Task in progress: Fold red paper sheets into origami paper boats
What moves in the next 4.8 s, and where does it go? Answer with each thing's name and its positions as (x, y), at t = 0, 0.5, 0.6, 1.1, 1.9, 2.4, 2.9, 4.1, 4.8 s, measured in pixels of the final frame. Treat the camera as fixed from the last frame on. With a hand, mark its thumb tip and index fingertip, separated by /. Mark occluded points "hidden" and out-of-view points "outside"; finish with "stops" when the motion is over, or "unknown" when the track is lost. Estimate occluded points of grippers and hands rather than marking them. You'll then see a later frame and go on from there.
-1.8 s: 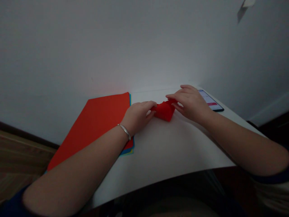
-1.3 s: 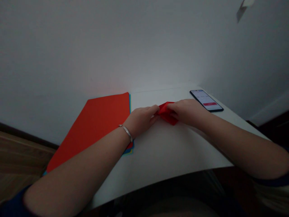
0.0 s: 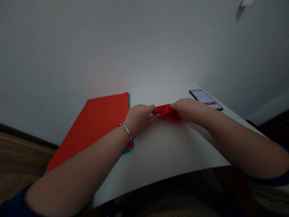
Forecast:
red origami paper boat: (167, 112) (167, 112) (167, 112) (163, 112) (160, 113) stops
left hand: (158, 115)/(152, 114) (158, 118)/(150, 116) (158, 119)/(150, 117) (152, 111)/(146, 114) (144, 108)/(141, 110) (143, 110)/(140, 112) (154, 112)/(152, 111) (159, 117)/(156, 111) (155, 119)/(153, 112)
right hand: (175, 114)/(173, 115) (178, 109)/(174, 108) (178, 108)/(179, 109) (174, 114)/(174, 114) (172, 107)/(176, 109) (171, 108)/(173, 110) (170, 108)/(169, 109) (160, 117)/(162, 112) (165, 119)/(163, 111)

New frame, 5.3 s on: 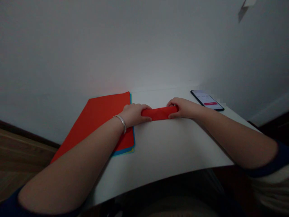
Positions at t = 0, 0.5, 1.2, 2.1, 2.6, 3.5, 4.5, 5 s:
red origami paper boat: (160, 113) (160, 112) (159, 111) (155, 109) (157, 105) (161, 106) (158, 106) (160, 103)
left hand: (150, 118)/(149, 111) (147, 116)/(146, 112) (139, 108)/(143, 111) (150, 109)/(156, 105) (157, 114)/(159, 111) (152, 114)/(154, 114) (151, 112)/(148, 97) (149, 107)/(150, 108)
right hand: (169, 117)/(168, 110) (171, 114)/(174, 111) (178, 109)/(178, 113) (162, 112)/(157, 113) (165, 111)/(159, 111) (169, 106)/(174, 108) (168, 102)/(168, 101) (172, 87)/(162, 99)

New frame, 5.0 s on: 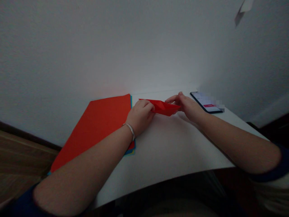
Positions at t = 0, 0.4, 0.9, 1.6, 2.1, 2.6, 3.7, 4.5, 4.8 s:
red origami paper boat: (163, 107) (166, 110) (159, 101) (159, 102) (157, 105) (157, 106) (159, 105) (161, 103) (161, 102)
left hand: (152, 111)/(153, 112) (155, 107)/(159, 107) (163, 105)/(162, 96) (165, 113)/(161, 92) (162, 104)/(160, 101) (162, 103)/(161, 102) (162, 104)/(165, 104) (164, 104)/(165, 103) (164, 105)/(165, 105)
right hand: (175, 92)/(165, 103) (161, 117)/(154, 101) (159, 106)/(162, 97) (163, 103)/(165, 101) (157, 108)/(159, 105) (158, 108)/(158, 102) (163, 106)/(157, 99) (165, 104)/(164, 92) (165, 105)/(165, 91)

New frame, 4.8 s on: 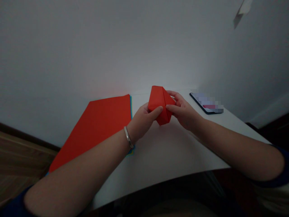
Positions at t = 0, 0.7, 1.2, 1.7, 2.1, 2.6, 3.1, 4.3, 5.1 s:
left hand: (164, 107)/(164, 107) (167, 110)/(166, 103) (164, 110)/(158, 98) (161, 115)/(164, 94) (159, 114)/(158, 91) (163, 106)/(149, 94) (164, 107)/(164, 105) (162, 106)/(161, 104) (163, 109)/(161, 105)

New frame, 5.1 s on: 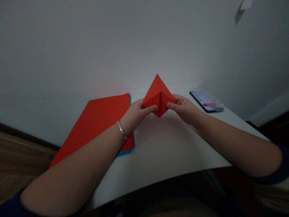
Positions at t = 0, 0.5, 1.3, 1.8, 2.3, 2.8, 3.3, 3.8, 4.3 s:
red origami paper boat: (159, 96) (158, 98) (161, 101) (159, 107) (160, 107) (159, 108) (159, 108) (157, 106) (156, 105)
left hand: (159, 106)/(158, 103) (159, 107)/(158, 104) (150, 98)/(145, 90) (149, 108)/(152, 109) (144, 108)/(145, 109) (145, 110)/(149, 106) (143, 110)/(149, 99) (143, 104)/(148, 100) (148, 109)/(152, 108)
right hand: (165, 104)/(162, 101) (163, 107)/(159, 105) (163, 109)/(164, 109) (166, 109)/(165, 108) (174, 103)/(175, 108) (171, 103)/(170, 106) (174, 104)/(169, 100) (170, 108)/(172, 109) (165, 113)/(165, 109)

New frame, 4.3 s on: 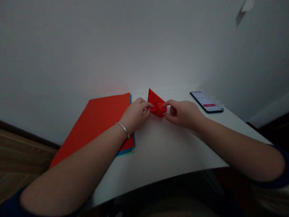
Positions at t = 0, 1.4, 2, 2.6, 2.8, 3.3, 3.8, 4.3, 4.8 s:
red origami paper boat: (157, 105) (158, 109) (171, 100) (180, 93) stops
flat red paper sheet: (99, 121) (99, 121) (99, 121) (99, 121) (99, 121) (99, 121) (99, 121) (99, 121) (93, 122)
left hand: (149, 109)/(153, 108) (141, 108)/(145, 108) (142, 113)/(138, 103) (143, 115)/(140, 111) (144, 115)/(141, 112) (140, 113)/(138, 108) (126, 99)/(129, 97) (122, 97)/(126, 97) (124, 97)/(128, 97)
right hand: (165, 114)/(165, 109) (172, 109)/(169, 106) (178, 104)/(182, 104) (185, 97)/(188, 98) (185, 96)/(187, 97) (179, 97)/(184, 88) (145, 119)/(139, 115) (133, 119)/(133, 120) (131, 119)/(132, 120)

